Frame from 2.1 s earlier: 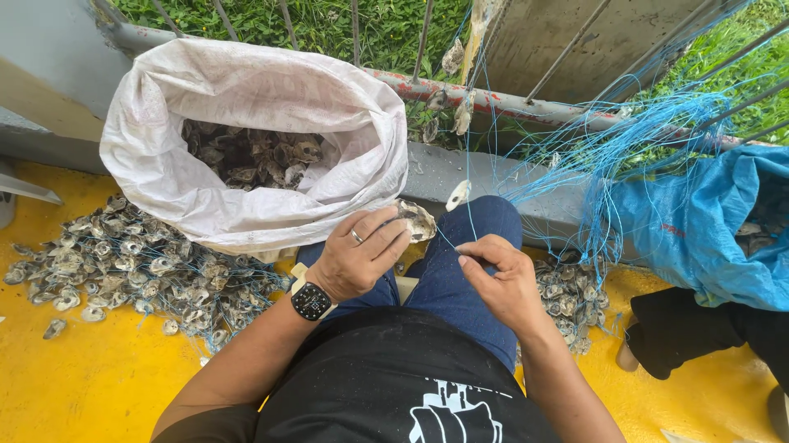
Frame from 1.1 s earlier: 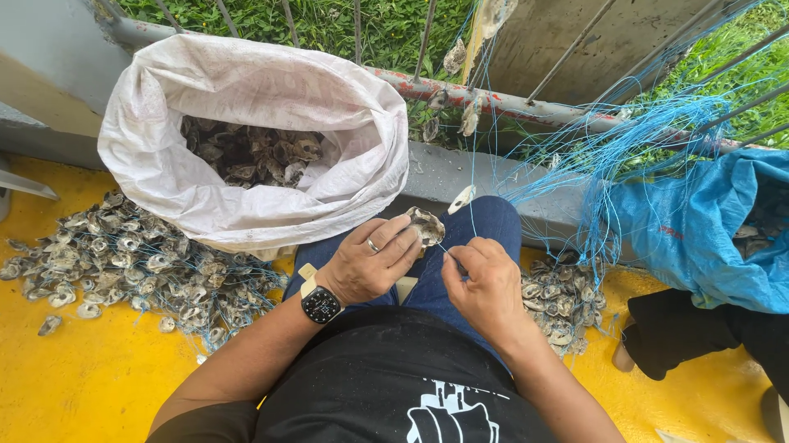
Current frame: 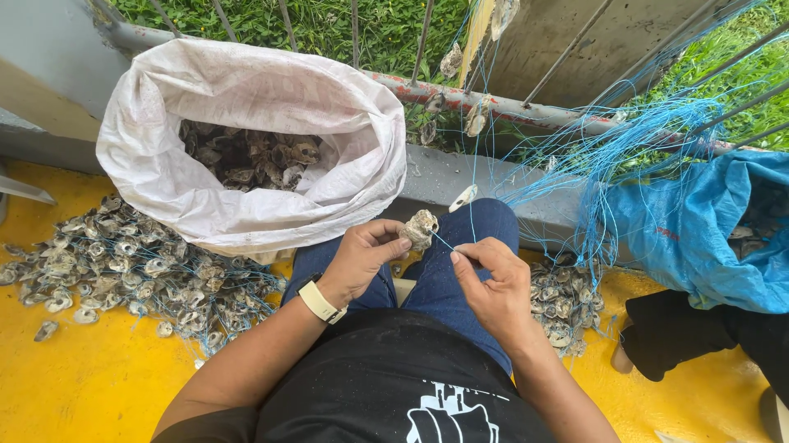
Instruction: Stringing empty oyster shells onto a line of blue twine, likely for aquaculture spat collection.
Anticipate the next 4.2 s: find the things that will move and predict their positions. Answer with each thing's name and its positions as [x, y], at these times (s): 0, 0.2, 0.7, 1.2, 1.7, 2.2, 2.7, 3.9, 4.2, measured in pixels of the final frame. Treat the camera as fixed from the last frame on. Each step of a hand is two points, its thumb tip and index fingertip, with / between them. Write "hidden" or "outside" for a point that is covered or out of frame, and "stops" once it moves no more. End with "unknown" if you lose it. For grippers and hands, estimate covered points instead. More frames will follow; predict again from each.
grey-white oyster shell: [420, 229] [421, 229] [430, 252] [430, 252] [426, 254] [439, 245] [437, 263] [439, 272] [455, 284]
blue twine strung with shells: [473, 185] [466, 184] [468, 177] [453, 171] [470, 175] [474, 173] [458, 169] [456, 168] [484, 173]
left hand: [406, 244]/[413, 233] [408, 246]/[415, 234] [417, 244]/[428, 231] [415, 235]/[412, 233] [423, 245]/[431, 232] [436, 253]/[441, 239] [439, 239]/[443, 225] [441, 244]/[441, 240] [442, 255]/[443, 254]
right hand: [454, 257]/[456, 251] [455, 255]/[455, 250] [449, 254]/[447, 251] [443, 243]/[444, 239] [448, 234]/[442, 233] [464, 234]/[462, 227] [458, 242]/[452, 232] [455, 246]/[454, 237] [453, 256]/[454, 247]

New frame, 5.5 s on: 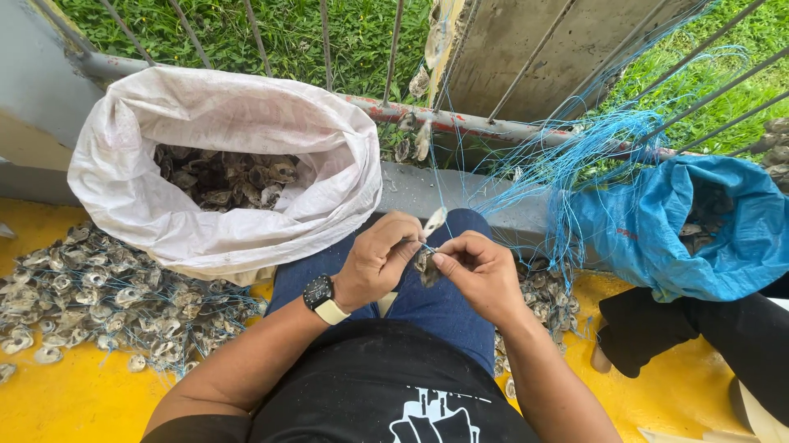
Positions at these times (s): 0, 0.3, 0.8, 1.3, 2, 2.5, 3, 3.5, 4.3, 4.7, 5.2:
grey-white oyster shell: [427, 266] [428, 250] [424, 264] [420, 277] [424, 261] [420, 278] [415, 288] [420, 265] [405, 257] [400, 254] hidden
blue twine strung with shells: [438, 191] [462, 192] [455, 194] [433, 187] [430, 188] [439, 192] [441, 193] [448, 196] [421, 179] [423, 155] [423, 123]
left hand: [418, 246]/[417, 240] [421, 248]/[417, 249] [423, 272]/[432, 258] [420, 248]/[422, 244] [427, 264]/[426, 249] [424, 254]/[421, 247] [419, 257]/[419, 254] [414, 260]/[418, 249] [402, 266]/[395, 265] [400, 252]/[396, 251] [398, 254]/[395, 243]
right hand: [437, 260]/[438, 257] [433, 263]/[433, 258] [441, 253]/[437, 252] [429, 258]/[428, 258] [429, 261]/[429, 256] [434, 263]/[433, 262] [428, 264]/[426, 262] [437, 269]/[441, 269] [410, 269]/[412, 261] [415, 270]/[419, 268] [418, 269]/[422, 269]

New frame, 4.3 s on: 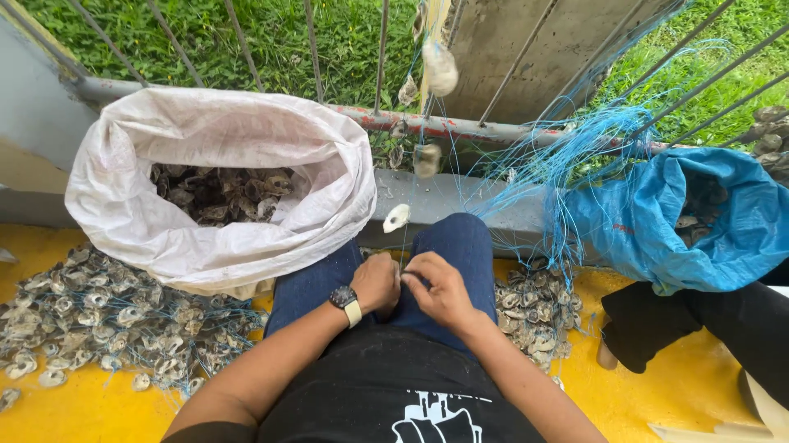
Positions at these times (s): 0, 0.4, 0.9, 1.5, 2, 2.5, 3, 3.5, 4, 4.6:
blue twine strung with shells: [414, 191] [415, 168] [413, 137] hidden hidden hidden hidden hidden hidden hidden
blue twine strand: hidden hidden hidden hidden outside outside [465, 111] [457, 286] [456, 304] [463, 237]
left hand: [400, 277]/[393, 277] [398, 263]/[394, 263] [396, 266]/[393, 255] [423, 143]/[423, 135] outside outside [458, 162]/[468, 167] [390, 286]/[392, 290] [365, 289]/[363, 285] [391, 302]/[387, 301]
right hand: [406, 280]/[408, 272] [412, 281]/[416, 279] [416, 280]/[419, 279] [416, 274]/[420, 277] [416, 277]/[419, 279] [416, 276]/[418, 279] [462, 250]/[460, 243] [535, 241]/[520, 239] [528, 255]/[549, 235] [405, 310]/[402, 301]

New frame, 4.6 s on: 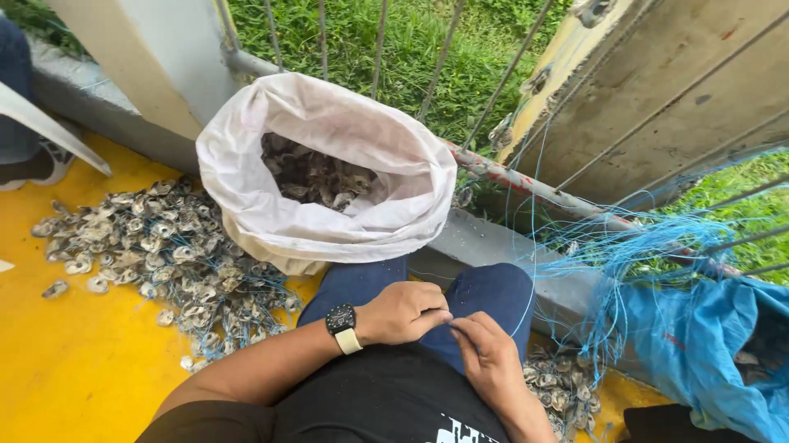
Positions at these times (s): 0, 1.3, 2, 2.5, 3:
blue twine strand: [533, 283] [529, 232] [514, 233] [518, 241] [520, 242]
cream and brown oyster shell: hidden hidden [443, 253] [454, 270] [454, 276]
left hand: [446, 319]/[441, 317] [288, 156]/[291, 151] [429, 249]/[434, 230] [457, 263]/[467, 255] [460, 270]/[471, 265]
right hand: [455, 332]/[455, 323] [477, 301]/[479, 295] [482, 287]/[484, 279] [486, 292]/[489, 284] [486, 294]/[488, 287]

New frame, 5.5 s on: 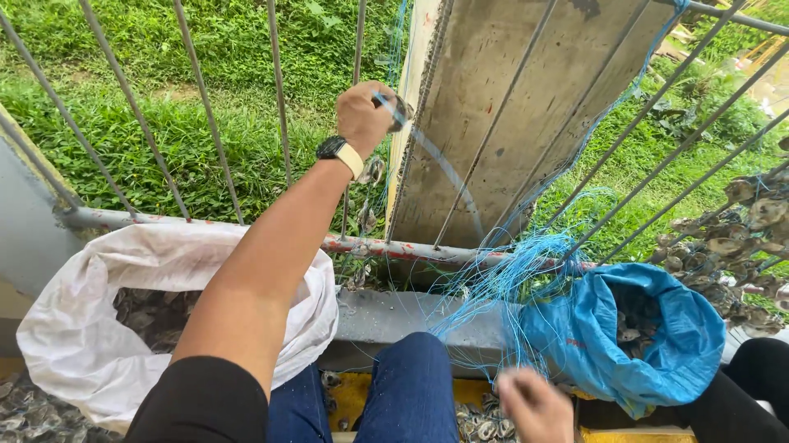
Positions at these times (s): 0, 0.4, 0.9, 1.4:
blue twine strand: [444, 166] [411, 107] [400, 82] [391, 201]
left hand: [387, 97]/[390, 95] [402, 96]/[397, 75] [401, 104]/[402, 98] [385, 97]/[381, 90]

